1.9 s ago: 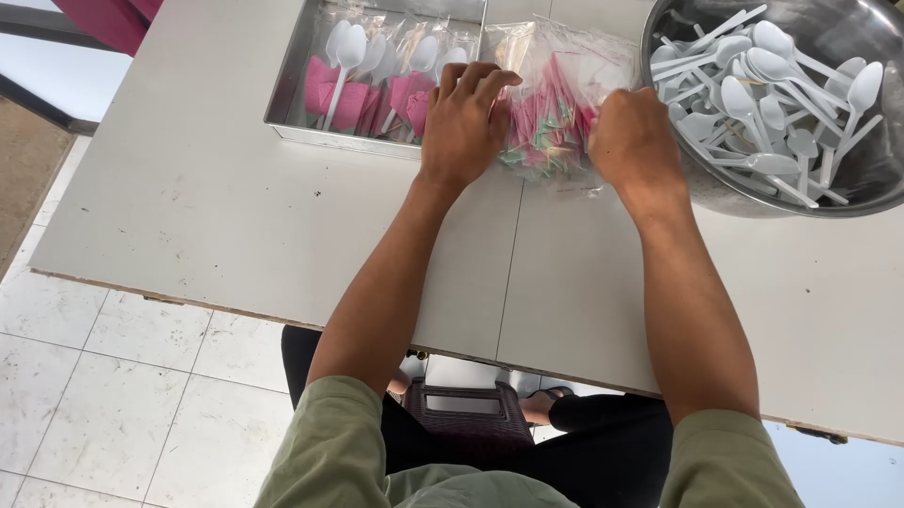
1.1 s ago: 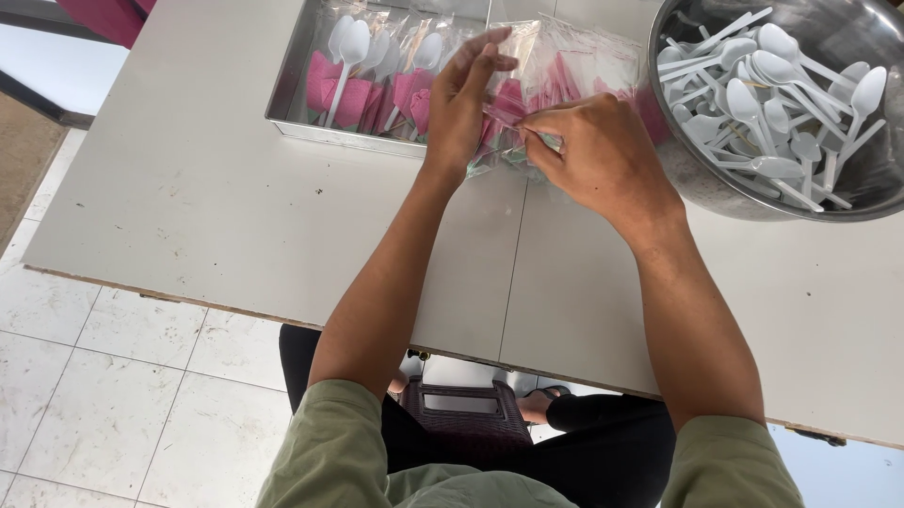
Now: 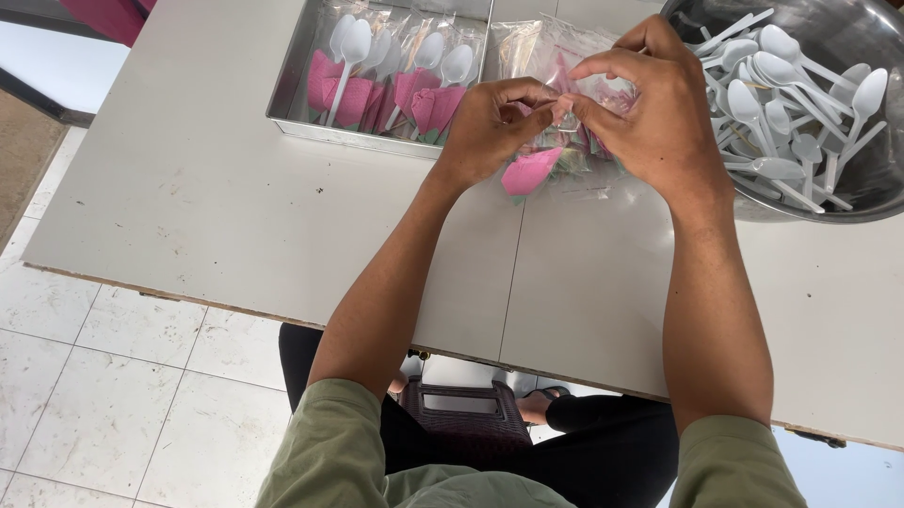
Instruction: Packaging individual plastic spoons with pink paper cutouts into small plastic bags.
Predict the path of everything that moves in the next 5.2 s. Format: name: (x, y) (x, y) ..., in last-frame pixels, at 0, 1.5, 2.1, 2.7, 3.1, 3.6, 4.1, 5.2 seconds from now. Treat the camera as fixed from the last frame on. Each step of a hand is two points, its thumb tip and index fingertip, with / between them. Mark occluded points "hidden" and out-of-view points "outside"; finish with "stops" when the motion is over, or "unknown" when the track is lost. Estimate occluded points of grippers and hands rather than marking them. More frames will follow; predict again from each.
clear bag with pink paper cutout: (538, 150) (540, 31) (509, 46) (507, 51) (522, 57) (517, 51) (514, 47) (522, 44)
white plastic spoon: hidden hidden hidden hidden hidden (761, 111) (784, 43) (736, 2)
left hand: (566, 105)/(563, 121) (466, 38)/(444, 12) (464, 37)/outside (474, 40)/(442, 1) (462, 35)/(444, 31) (458, 36)/(444, 48) (453, 40)/(448, 51) (459, 35)/(461, 60)
right hand: (568, 96)/(576, 70) (608, 73)/(592, 90) (571, 117)/(532, 56) (566, 110)/(541, 62) (634, 92)/(606, 65) (753, 120)/(772, 113) (767, 72)/(791, 71) outside

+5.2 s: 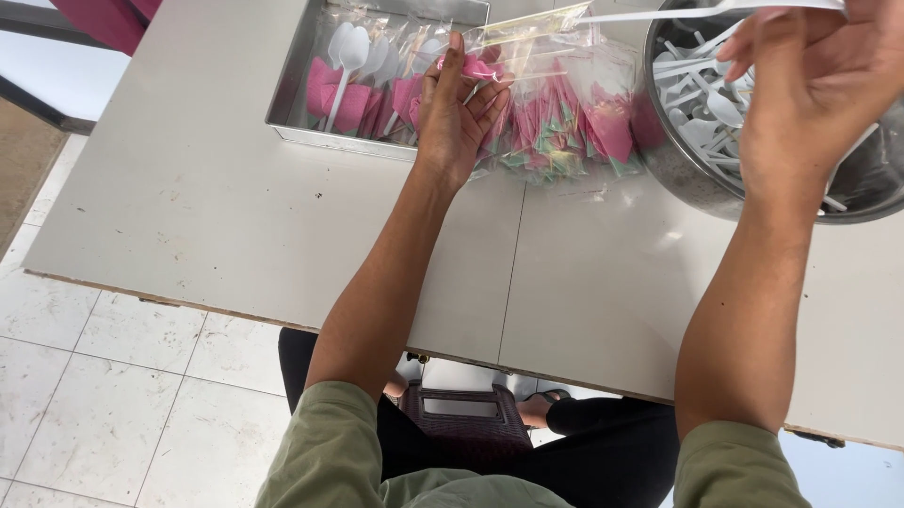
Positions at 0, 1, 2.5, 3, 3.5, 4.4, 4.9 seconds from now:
clear bag with pink paper cutout: (514, 51) (513, 79) (466, 40) (380, 70) (390, 81) stops
white plastic spoon: (720, 10) (519, 92) (449, 18) (389, 61) stops
white plastic spoon: hidden hidden hidden hidden hidden (728, 115) (747, 106)
left hand: (452, 43)/(456, 66) (462, 50)/(472, 50) (463, 45)/(452, 40) (377, 113)/(356, 49) (536, 114)/(542, 88) (607, 164)/(618, 156) (577, 115)/(599, 99)
right hand: (786, 5)/outside (538, 147)/(549, 79) (712, 32)/outside (807, 63)/(800, 55) (730, 120)/(737, 103) (726, 142)/(733, 125) (759, 113)/(758, 108)

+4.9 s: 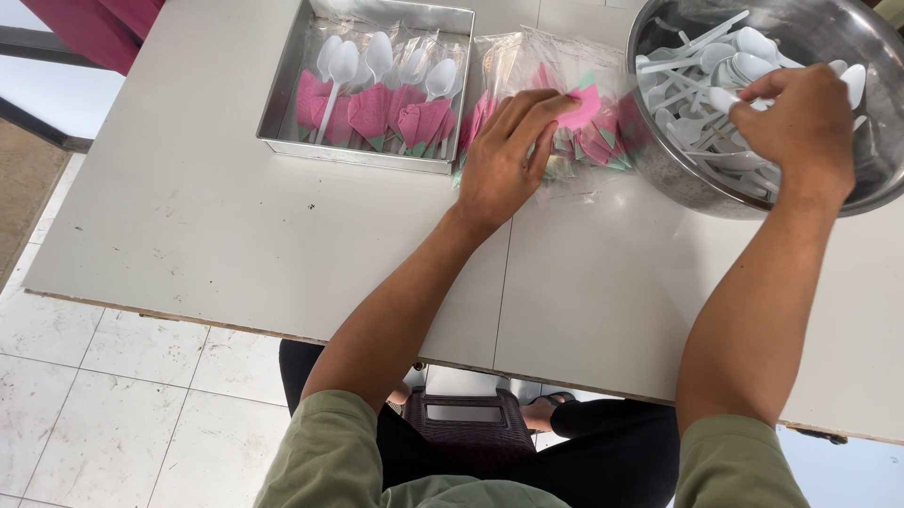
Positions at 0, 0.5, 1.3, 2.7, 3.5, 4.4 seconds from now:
clear bag with pink paper cutout: (576, 99) (566, 119) (580, 128) (532, 152) (542, 162) (546, 162)
white plastic spoon: (729, 103) (733, 38) (661, 103) (686, 67) (656, 47) (667, 46)
left hand: (554, 120)/(573, 103) (540, 121)/(574, 137) (543, 146)/(586, 159) (539, 101)/(530, 99) (562, 129)/(555, 132) (563, 129)/(550, 131)
right hand: (741, 110)/(741, 105) (788, 58)/(803, 49) (616, 48)/(608, 61) (702, 15)/(700, 15) outside outside

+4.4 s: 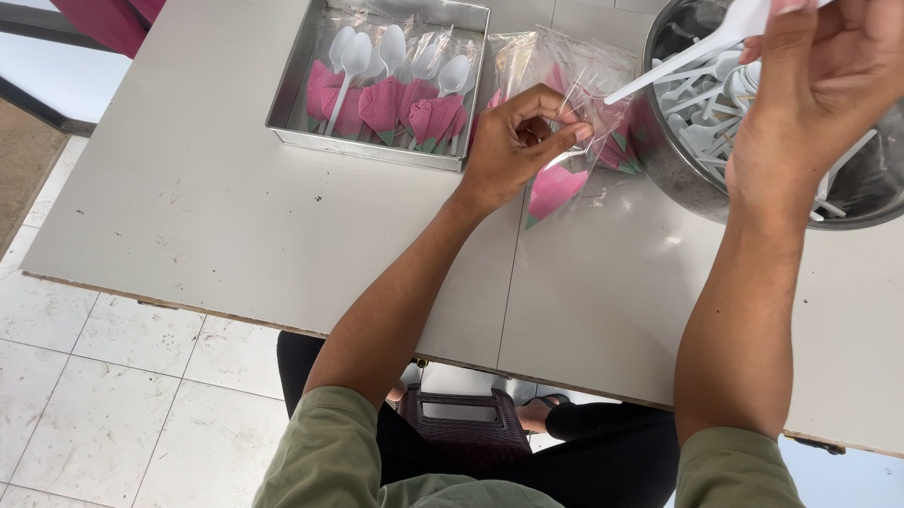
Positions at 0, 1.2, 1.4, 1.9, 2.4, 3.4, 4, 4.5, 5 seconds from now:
clear bag with pink paper cutout: (565, 162) (565, 155) (552, 157) (548, 152) (538, 150) (389, 80) (400, 92) stops
white plastic spoon: (702, 49) (617, 98) (601, 106) (591, 108) (550, 131) (399, 66) (408, 78) stops
white plastic spoon: hidden hidden hidden hidden hidden hidden (750, 167) (743, 166) (775, 125)
left hand: (587, 129)/(574, 132) (573, 112)/(565, 125) (571, 111)/(558, 119) (571, 110)/(570, 109) (556, 94)/(561, 99) (384, 81)/(376, 46) (559, 133)/(559, 103) (621, 198)/(616, 169) (594, 134)/(600, 144)
right hand: outside (657, 24)/(648, 37) (640, 42)/(642, 33) (634, 29)/(646, 39) (585, 62)/(591, 68) (768, 62)/(768, 53) (752, 156)/(779, 159) (764, 153)/(763, 155) (812, 122)/(819, 90)

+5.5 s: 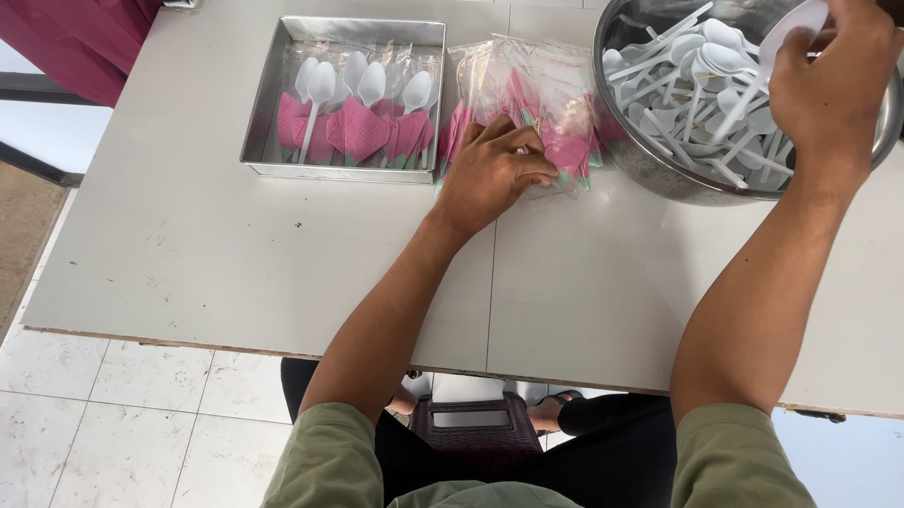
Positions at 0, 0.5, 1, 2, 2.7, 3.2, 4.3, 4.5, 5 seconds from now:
clear bag with pink paper cutout: (544, 134) (534, 134) (538, 111) (507, 144) (482, 165) (480, 159) (503, 159) stops
white plastic spoon: (763, 76) (697, 44) (619, 108) (553, 136) (629, 91) (633, 74) (599, 58) (584, 67) (557, 91)
left hand: (547, 171)/(549, 179) (517, 144)/(524, 143) (504, 130)/(524, 108) (491, 104)/(497, 96) (490, 115)/(470, 126) (495, 123)/(476, 94) (518, 131)/(520, 118) stops
right hand: (813, 38)/(824, 47) (678, 61)/outside (554, 82)/(552, 82) (535, 137)/(532, 145) (650, 23)/(641, 5) outside (651, 3)/outside (624, 18)/(630, 12) (588, 50)/(587, 42)

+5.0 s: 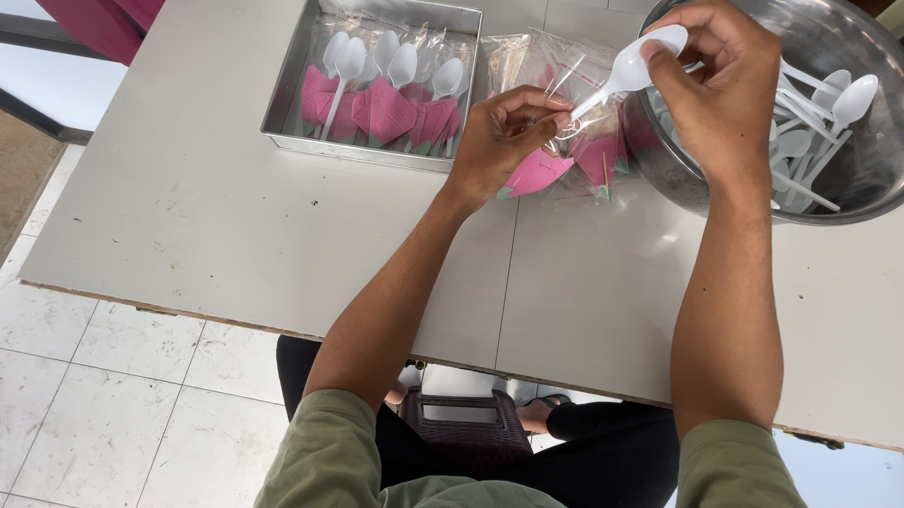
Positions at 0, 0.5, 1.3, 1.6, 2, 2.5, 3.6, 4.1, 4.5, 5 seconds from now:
clear bag with pink paper cutout: (547, 150) (546, 149) (540, 149) (535, 148) (534, 150) (585, 95) (445, 87) (452, 88) stops
white plastic spoon: (613, 87) (584, 108) (543, 145) (536, 146) (534, 150) (584, 102) (449, 78) stops
clear bag with pink paper cutout: (600, 144) (600, 144) (600, 144) (600, 144) (600, 144) (600, 144) (600, 144) (607, 147) (608, 147) (610, 128)
left hand: (566, 121)/(570, 111) (564, 116)/(564, 108) (562, 111)/(561, 107) (556, 106)/(553, 101) (556, 106)/(554, 99) (549, 123)/(560, 112) (435, 96)/(426, 65) (455, 98)/(451, 80) (459, 98)/(458, 80) (471, 88)/(482, 72)
right hand: (652, 48)/(654, 40) (628, 58)/(626, 41) (585, 89)/(591, 93) (580, 91)/(579, 87) (572, 109)/(576, 106) (626, 53)/(639, 54) (689, 92)/(665, 107) (582, 178)/(601, 192) (601, 179)/(613, 200) (637, 130)/(642, 157)

